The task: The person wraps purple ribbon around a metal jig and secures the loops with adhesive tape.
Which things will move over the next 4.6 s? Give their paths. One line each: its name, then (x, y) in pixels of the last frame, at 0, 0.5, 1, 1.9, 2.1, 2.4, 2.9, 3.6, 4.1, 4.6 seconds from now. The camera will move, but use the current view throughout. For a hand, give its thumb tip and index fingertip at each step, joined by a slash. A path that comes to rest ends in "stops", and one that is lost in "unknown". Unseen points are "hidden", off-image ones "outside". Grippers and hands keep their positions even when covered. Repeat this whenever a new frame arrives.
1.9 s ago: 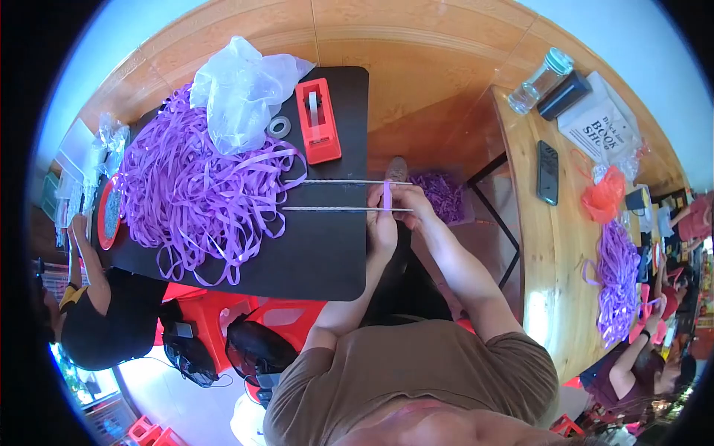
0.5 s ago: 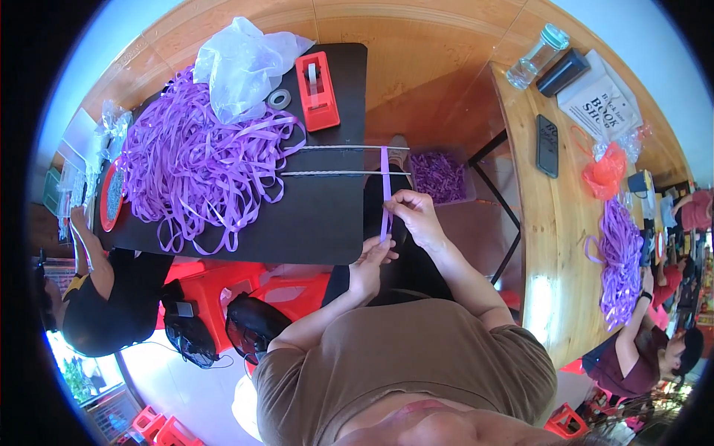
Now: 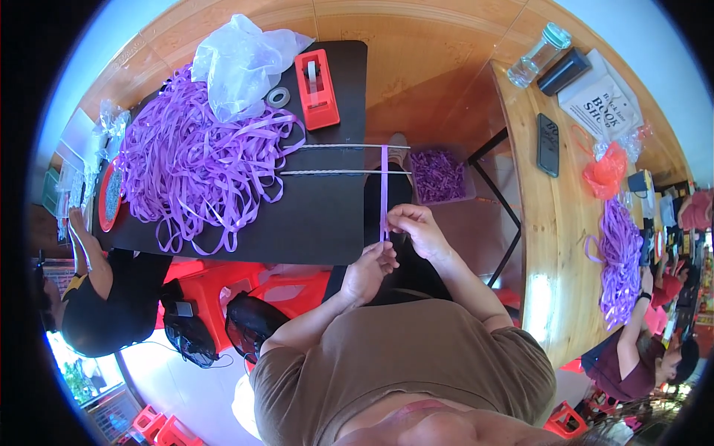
purple ribbon strip: (384, 195) (385, 197) (382, 194) (386, 192) (386, 190) (387, 192) (392, 191) (437, 238) (452, 212) (421, 222)
left hand: (376, 246)/(388, 246) (381, 252)/(391, 247) (377, 237)/(377, 237) (383, 234)/(386, 224) (388, 229)/(389, 220) (388, 230)/(389, 228) (394, 229)/(398, 228) (425, 212)/(442, 216) (417, 230)/(422, 226) (418, 231)/(421, 219)
right hand: (393, 217)/(388, 220) (389, 226)/(390, 227) (387, 230)/(390, 230) (389, 243)/(391, 243) (390, 243)/(390, 246) (393, 238)/(392, 239) (392, 180)/(384, 165) (459, 217)/(454, 211) (475, 209)/(474, 196) (426, 228)/(422, 216)

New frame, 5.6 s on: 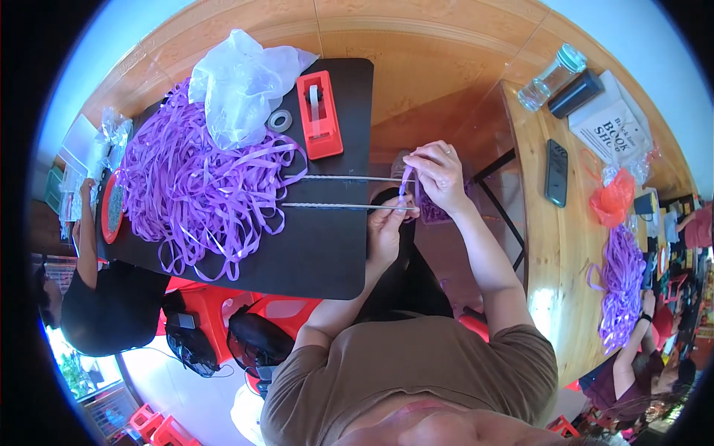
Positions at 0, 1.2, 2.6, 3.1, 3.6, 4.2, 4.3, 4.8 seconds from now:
purple ribbon strip: (406, 185) (392, 235) (390, 239) (389, 241) (389, 246) (391, 236) stops
left hand: (401, 207)/(410, 199) (390, 262)/(402, 263) (391, 305)/(393, 293) (395, 263)/(392, 258) (390, 256)/(390, 244) (391, 259)/(393, 251) stops
right hand: (419, 169)/(410, 160) (388, 251)/(389, 247) (388, 309)/(387, 312) (389, 312)/(387, 314) (388, 322)/(385, 319) (410, 275)/(410, 272) (419, 248)/(420, 239) (398, 239)/(391, 230)

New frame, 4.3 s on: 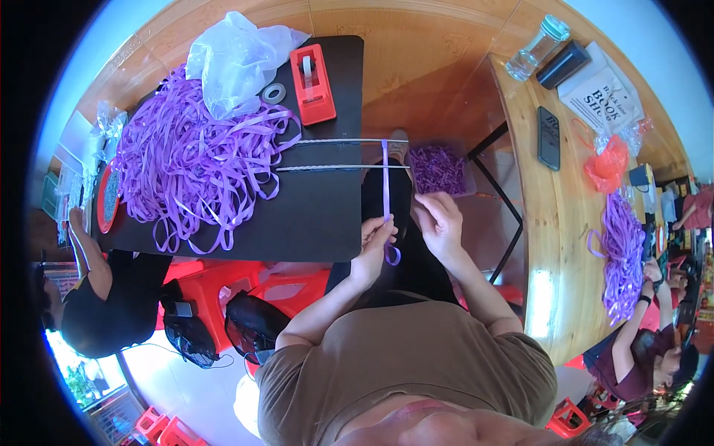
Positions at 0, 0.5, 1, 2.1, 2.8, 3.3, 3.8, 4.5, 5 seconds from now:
purple ribbon strip: (386, 201) (387, 199) (386, 188) (382, 146) (386, 159) (386, 167) (385, 183) stops
left hand: (388, 225)/(390, 218) (388, 229)/(392, 221) (387, 234)/(391, 227) (385, 172)/(383, 159) (385, 156)/(384, 147) (387, 183)/(393, 181) (386, 223)/(393, 220) (384, 238)/(390, 238) (384, 242)/(391, 246)
right hand: (416, 212)/(416, 203) (394, 203)/(386, 193) (389, 207)/(389, 200) (385, 129)/(381, 131) (387, 155)/(385, 159) (408, 192)/(405, 194) (387, 193)/(383, 197) (387, 192)/(386, 196) (392, 228)/(384, 217)

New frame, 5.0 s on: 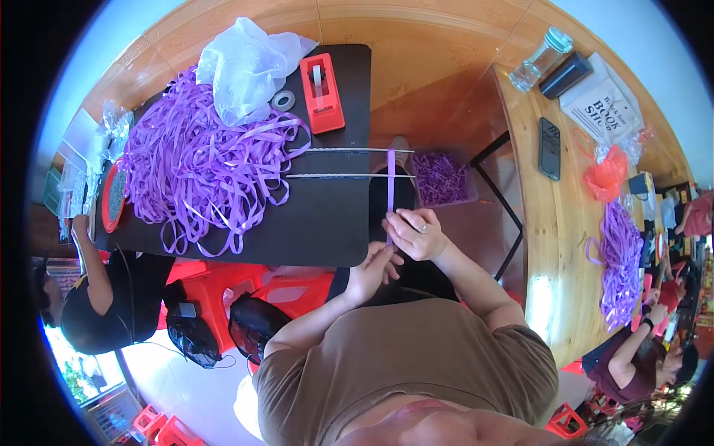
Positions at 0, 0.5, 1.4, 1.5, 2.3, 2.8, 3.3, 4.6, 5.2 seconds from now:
purple ribbon strip: (390, 195) (395, 191) (393, 170) (392, 171) (389, 165) (390, 167) (390, 168) hidden (393, 167)
piece of clear tape: hidden hidden hidden hidden hidden hidden hidden (328, 116) (368, 118)
left hand: (388, 248)/(395, 251) (397, 240)/(399, 230) (391, 168)/(385, 151) (390, 169)/(389, 155) (392, 180)/(394, 171) (390, 184)/(396, 173) (359, 171)/(400, 171) (364, 173)/(401, 171) (364, 175)/(402, 175)
right hand: (397, 234)/(389, 224) (398, 209)/(397, 197) (388, 157)/(386, 159) (387, 164)/(385, 165) (394, 189)/(387, 187) (393, 188)/(387, 189) (417, 144)/(410, 144) (330, 120)/(336, 127) (372, 129)/(376, 130)

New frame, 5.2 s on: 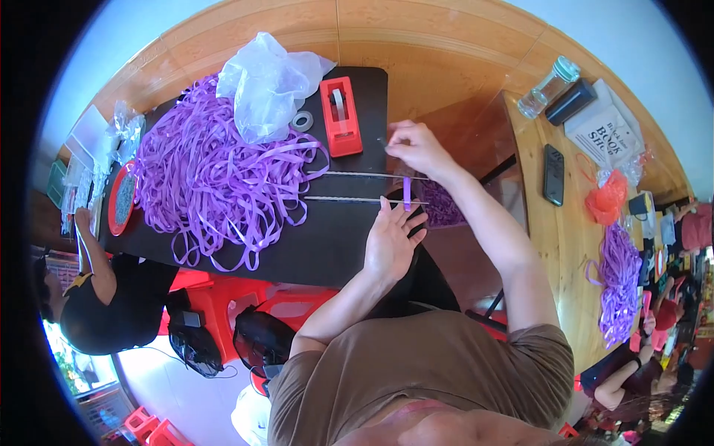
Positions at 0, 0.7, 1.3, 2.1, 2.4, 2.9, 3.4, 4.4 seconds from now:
piece of clear tape: (384, 143) (406, 189) (408, 190) (411, 192) (410, 194) (406, 197) hidden hidden
right hand: (387, 154)/(391, 155) (410, 195)/(417, 194) (407, 195)/(419, 195) (407, 194)/(415, 195) (422, 192)/(419, 193) (414, 194)/(411, 194) (397, 194)/(394, 193) (419, 188)/(419, 166)

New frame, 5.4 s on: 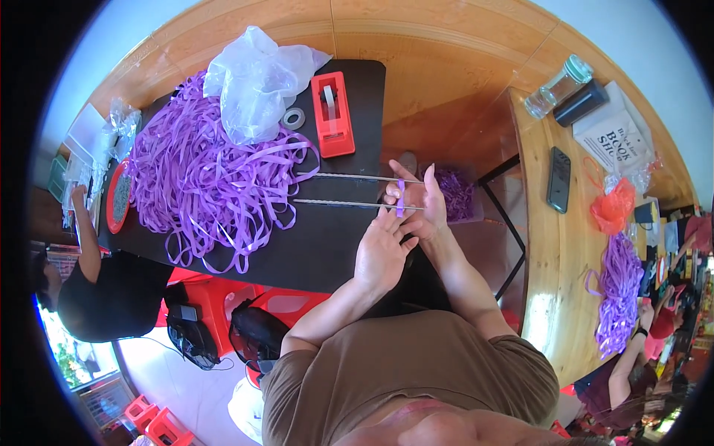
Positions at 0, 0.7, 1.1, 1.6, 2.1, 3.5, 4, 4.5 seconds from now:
left hand: (379, 212)/(405, 205) (378, 210)/(407, 205) (380, 210)/(408, 206) (380, 212)/(405, 207) (402, 230)/(407, 212) (400, 234)/(409, 205) (401, 234)/(409, 205) (415, 247)/(420, 219)
right hand: (428, 167)/(392, 164) (406, 188)/(392, 163) (421, 184)/(397, 163) (421, 181)/(430, 165) (394, 197)/(395, 179) (408, 194)/(417, 189) (417, 183)/(417, 169) (402, 185)/(402, 175)

